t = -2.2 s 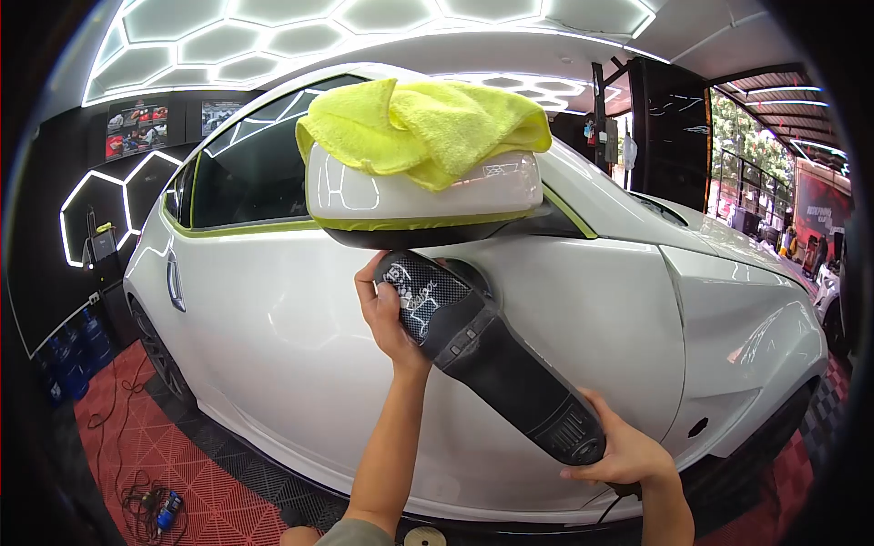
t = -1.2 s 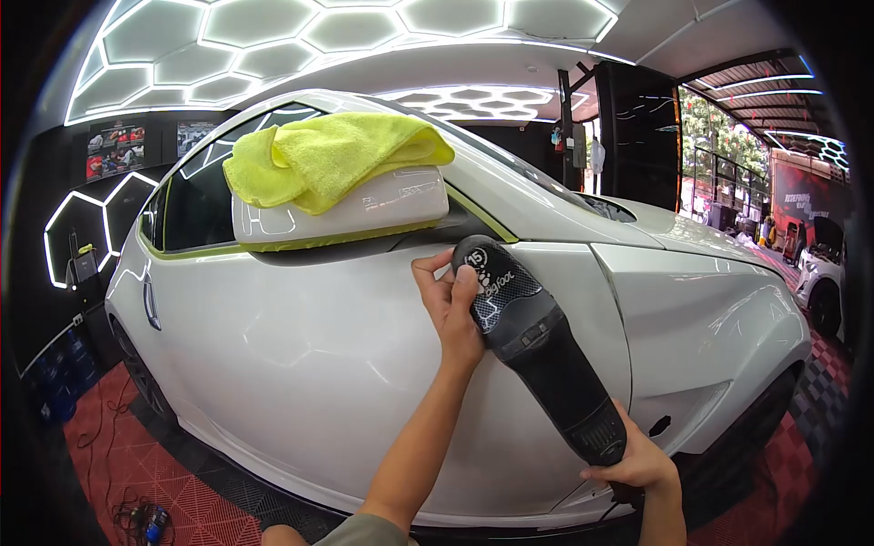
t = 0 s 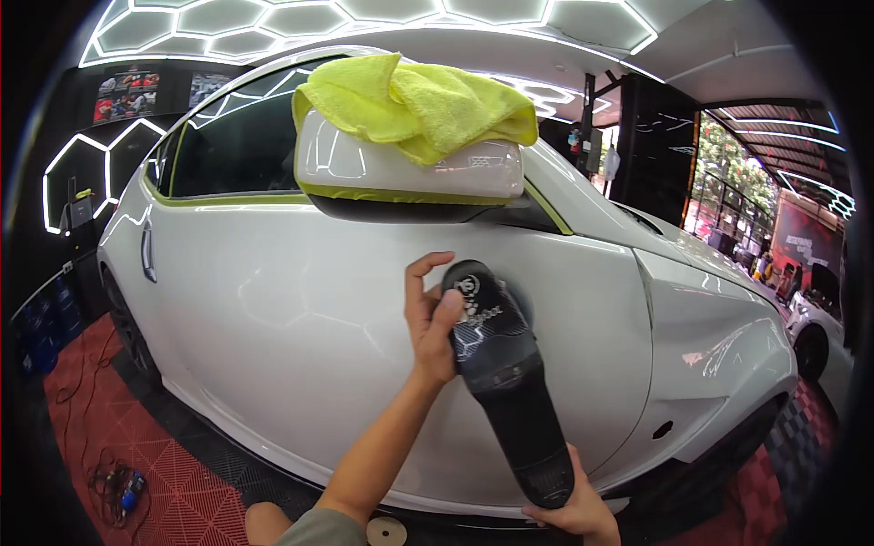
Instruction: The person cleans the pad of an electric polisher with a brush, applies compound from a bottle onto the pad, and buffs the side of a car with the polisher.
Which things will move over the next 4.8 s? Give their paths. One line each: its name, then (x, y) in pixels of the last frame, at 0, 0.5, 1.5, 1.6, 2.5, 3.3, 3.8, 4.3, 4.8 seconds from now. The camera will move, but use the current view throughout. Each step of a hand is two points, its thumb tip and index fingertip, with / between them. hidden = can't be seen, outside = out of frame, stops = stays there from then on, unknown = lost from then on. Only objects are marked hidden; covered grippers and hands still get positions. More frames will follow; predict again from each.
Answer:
black electric polisher: (507, 382) (342, 357) (246, 345) (274, 352) (602, 415) (638, 451) (524, 455) (307, 398) (215, 372)
left hand: (457, 287)/(445, 249) (273, 263)/(293, 234) (186, 276)/(205, 245) (207, 277)/(227, 244) (617, 336)/(620, 296) (674, 414)/(685, 381) (517, 433)/(538, 386) (239, 345)/(268, 309) (161, 318)/(175, 292)
right hand: (525, 508)/(554, 439) (390, 486)/(429, 418) (294, 456)/(321, 395) (321, 467)/(352, 405) (563, 523)/(600, 464) (570, 539)/(587, 511) (484, 537)/(509, 525) (334, 498)/(370, 453) (255, 457)/(273, 410)

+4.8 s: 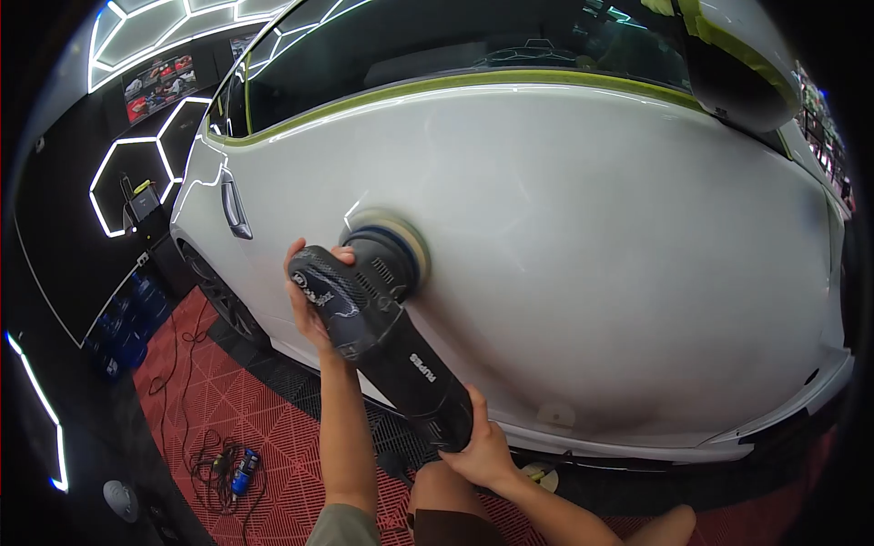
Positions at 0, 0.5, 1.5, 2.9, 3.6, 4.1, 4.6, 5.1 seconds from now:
black electric polisher: (385, 344) (466, 380) (752, 409) (832, 350) (832, 353) (840, 324) (840, 301) (841, 290)
left hand: (282, 283)/(300, 237) (365, 344)/(385, 286) (805, 395)/(802, 329) unknown
right hand: (441, 444)/(470, 377) (513, 470)/(545, 412) (698, 491)/(714, 447) (774, 463)/(779, 443) (777, 461)/(779, 432) (795, 438)/(792, 413) (801, 419)/(798, 389) (807, 408)/(803, 382)

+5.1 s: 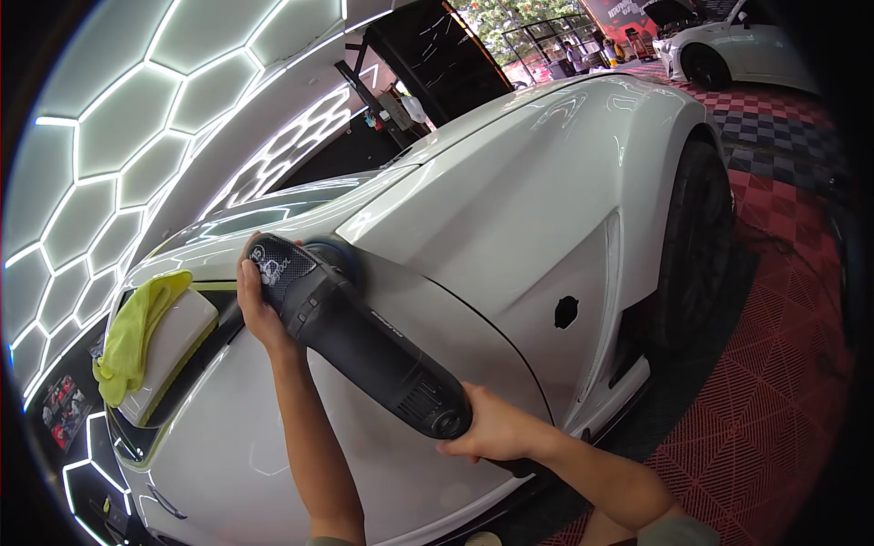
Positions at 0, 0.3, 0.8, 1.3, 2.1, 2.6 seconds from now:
black electric polisher: (352, 334) (362, 363) (341, 395) (265, 473) (184, 480) (198, 498)
left hand: (241, 262)/(259, 232) (249, 282)/(267, 250) (234, 329)/(249, 294) (181, 443)/(188, 414) (134, 456)/(135, 434) (162, 491)/(156, 470)
right hand: (439, 448)/(443, 414) (448, 468)/(451, 433) (434, 496)/(437, 461) (367, 538)/(365, 501) (245, 535)/(247, 507) outside/(250, 513)

